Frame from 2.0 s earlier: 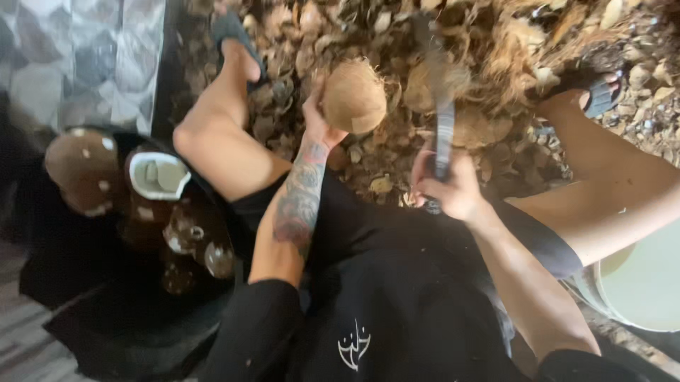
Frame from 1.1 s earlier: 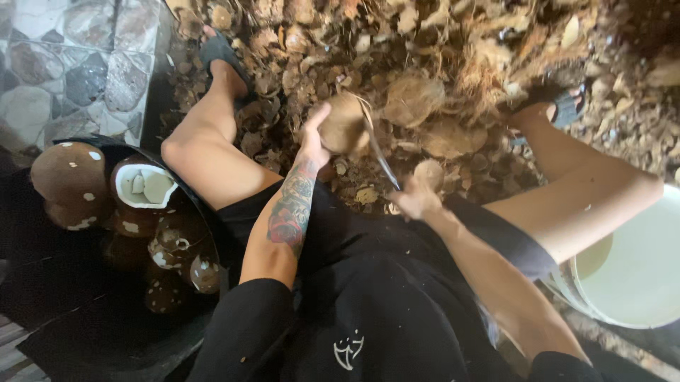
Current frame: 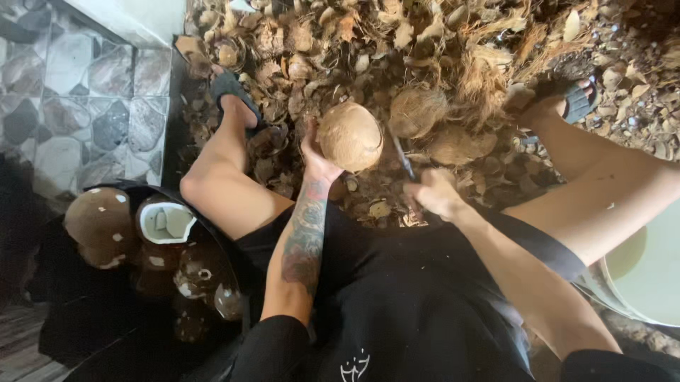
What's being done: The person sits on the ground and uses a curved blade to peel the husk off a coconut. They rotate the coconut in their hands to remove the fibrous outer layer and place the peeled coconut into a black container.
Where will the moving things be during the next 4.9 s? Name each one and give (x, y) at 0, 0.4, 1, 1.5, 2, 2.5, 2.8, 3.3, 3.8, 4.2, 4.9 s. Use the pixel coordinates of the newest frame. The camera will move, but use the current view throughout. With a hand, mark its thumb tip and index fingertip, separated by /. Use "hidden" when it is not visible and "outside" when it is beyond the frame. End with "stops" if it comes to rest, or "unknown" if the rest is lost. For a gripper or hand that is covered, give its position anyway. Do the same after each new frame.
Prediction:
curved steel blade: (401, 155) (463, 163) (465, 163) (500, 174) (460, 131) (415, 152) (513, 222) (545, 191) (382, 162) (539, 265) (499, 239)
left hand: (315, 118)/(344, 113) (328, 118)/(337, 118) (313, 121)/(333, 119) (316, 121)/(337, 121) (311, 114)/(330, 112) (310, 123)/(325, 116) (332, 128)/(341, 127) (332, 127)/(340, 124) (328, 121)/(343, 121) (332, 119)/(339, 116) (322, 112)/(340, 118)
right hand: (400, 193)/(408, 213) (403, 202)/(401, 212) (400, 196)/(406, 209) (410, 208)/(406, 213) (413, 199)/(412, 210) (412, 198)/(415, 215) (413, 210)/(415, 210) (430, 212)/(425, 222) (392, 225)/(404, 247) (399, 227)/(401, 233) (406, 210)/(407, 213)

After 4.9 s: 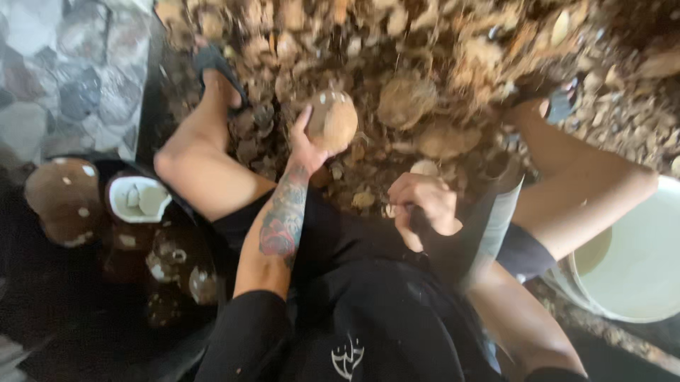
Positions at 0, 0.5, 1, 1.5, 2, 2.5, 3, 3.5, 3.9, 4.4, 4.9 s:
round brown coconut: (330, 121) (334, 127) (340, 133) (332, 127) (329, 128) (332, 138) (324, 111) (341, 124) (339, 130) (338, 139) (334, 127)
curved steel blade: (478, 236) (475, 137) (409, 159) (394, 169) (370, 164) (536, 214) (418, 136) (391, 170) (505, 246) (487, 148) (397, 130)
left hand: (310, 104)/(327, 112) (303, 108)/(326, 109) (316, 112)/(339, 114) (299, 112)/(324, 110) (293, 115)/(325, 115) (306, 116)/(332, 118) (274, 112)/(308, 95) (315, 109)/(330, 109) (324, 111)/(332, 117) (325, 115)/(334, 117) (304, 104)/(324, 111)
right hand: (390, 204)/(391, 208) (416, 179)/(419, 197) (401, 198)/(402, 208) (390, 207)/(399, 227) (383, 209)/(387, 210) (401, 211)/(408, 212) (404, 188)/(403, 203) (383, 198)/(388, 214) (397, 202)/(406, 202) (407, 192)/(414, 209) (395, 184)/(398, 206)

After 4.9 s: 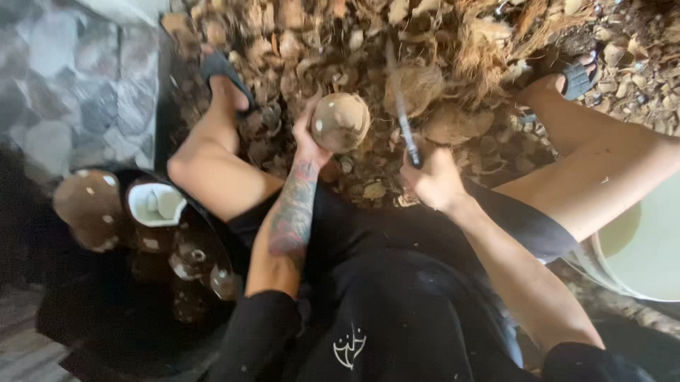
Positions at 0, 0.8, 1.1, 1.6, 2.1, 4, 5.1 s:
curved steel blade: (403, 119) (520, 210) (391, 146) (401, 157) (380, 151) (383, 153) (582, 176)
left hand: (308, 101)/(330, 106) (314, 114)/(335, 114) (302, 112)/(324, 106) (306, 106)/(328, 100) (304, 108)/(331, 99) (328, 105)/(334, 107) (321, 109)/(337, 106)
right hand: (405, 174)/(410, 196) (402, 196)/(410, 191) (398, 196)/(405, 198) (399, 193)/(408, 206) (393, 192)/(397, 191) (398, 193)/(402, 192) (422, 192)/(425, 189)

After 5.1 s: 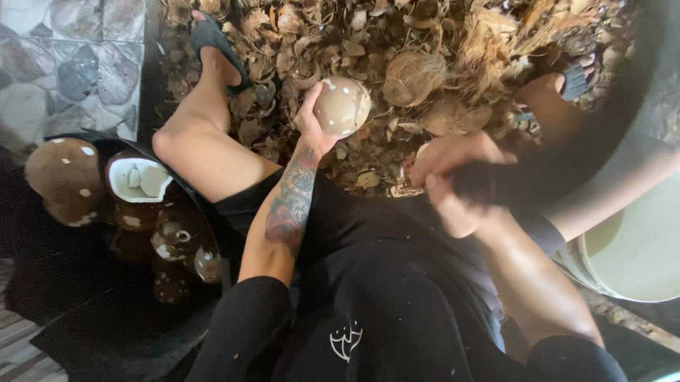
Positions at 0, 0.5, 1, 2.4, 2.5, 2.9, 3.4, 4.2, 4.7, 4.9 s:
round brown coconut: (341, 106) (342, 113) (343, 115) (334, 96) (336, 113) (333, 105) (344, 106) (332, 111) (329, 97) (332, 108)
curved steel blade: (590, 175) (412, 108) (392, 137) (415, 110) (480, 128) (395, 140) (375, 138) (470, 108) (399, 111) (384, 194)
left hand: (320, 88)/(337, 86) (324, 91)/(337, 91) (322, 93)/(328, 88) (300, 90)/(321, 82) (308, 84)/(331, 84) (297, 83)/(315, 80) (325, 84)/(324, 96) (303, 90)/(327, 96) (295, 81)/(327, 71) (316, 82)/(326, 96)
right hand: (424, 181)/(427, 178) (410, 164)/(412, 171) (393, 185)/(398, 188) (407, 169)/(410, 175) (411, 169)/(411, 170) (398, 179)/(401, 191) (384, 182)/(396, 182) (419, 171)/(414, 169) (402, 174)/(411, 165) (389, 202)/(396, 172)

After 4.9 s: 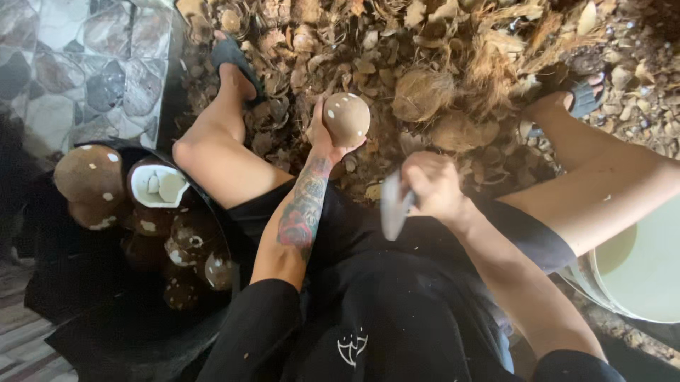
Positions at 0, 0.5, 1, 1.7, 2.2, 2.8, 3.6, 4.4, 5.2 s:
round brown coconut: (346, 120) (351, 126) (355, 117) (352, 114) (355, 128) (357, 127) (356, 124) (359, 134) (353, 127)
curved steel blade: (394, 204) (371, 164) (414, 139) (398, 152) (370, 180) (376, 171) (406, 136) (402, 149) (386, 163)
left hand: (332, 95)/(341, 109) (338, 95)/(332, 118) (333, 97)/(347, 98) (335, 91)/(351, 100) (351, 98)/(341, 123) (354, 100)/(345, 119) (344, 104)/(348, 105) (344, 107)/(356, 109) (338, 105)/(350, 110)
right hand: (399, 212)/(407, 183) (401, 195)/(414, 192) (409, 184)/(419, 191) (408, 188)/(416, 168) (407, 195)/(407, 180) (410, 193)/(410, 178) (408, 185)/(421, 189) (408, 184)/(418, 176) (408, 191)/(404, 176)

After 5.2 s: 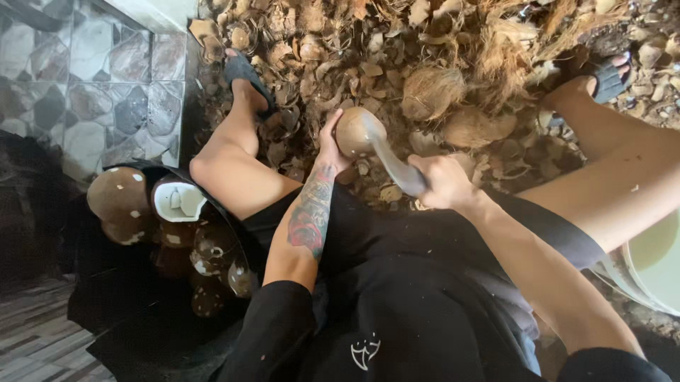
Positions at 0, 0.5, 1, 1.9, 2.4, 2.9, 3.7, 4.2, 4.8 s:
round brown coconut: (359, 133) (358, 133) (356, 129) (356, 137) (317, 101) (109, 214) (174, 278) hidden hidden
curved steel blade: (394, 166) (389, 160) (418, 143) (470, 52) (455, 60) stops
left hand: (342, 113)/(355, 116) (337, 116)/(357, 117) (327, 113)/(346, 112) (337, 116)/(353, 119) (288, 88)/(314, 81) (97, 210)/(96, 194) (153, 280)/(170, 279) (103, 230)/(113, 236) (336, 90)/(344, 89)
right hand: (419, 192)/(413, 178) (407, 188)/(414, 194) (418, 180)/(425, 183) (468, 85)/(479, 72) (314, 103)/(325, 89) (130, 207)/(126, 199) (207, 240)/(206, 241) (241, 112)/(243, 117) (478, 90)/(478, 80)

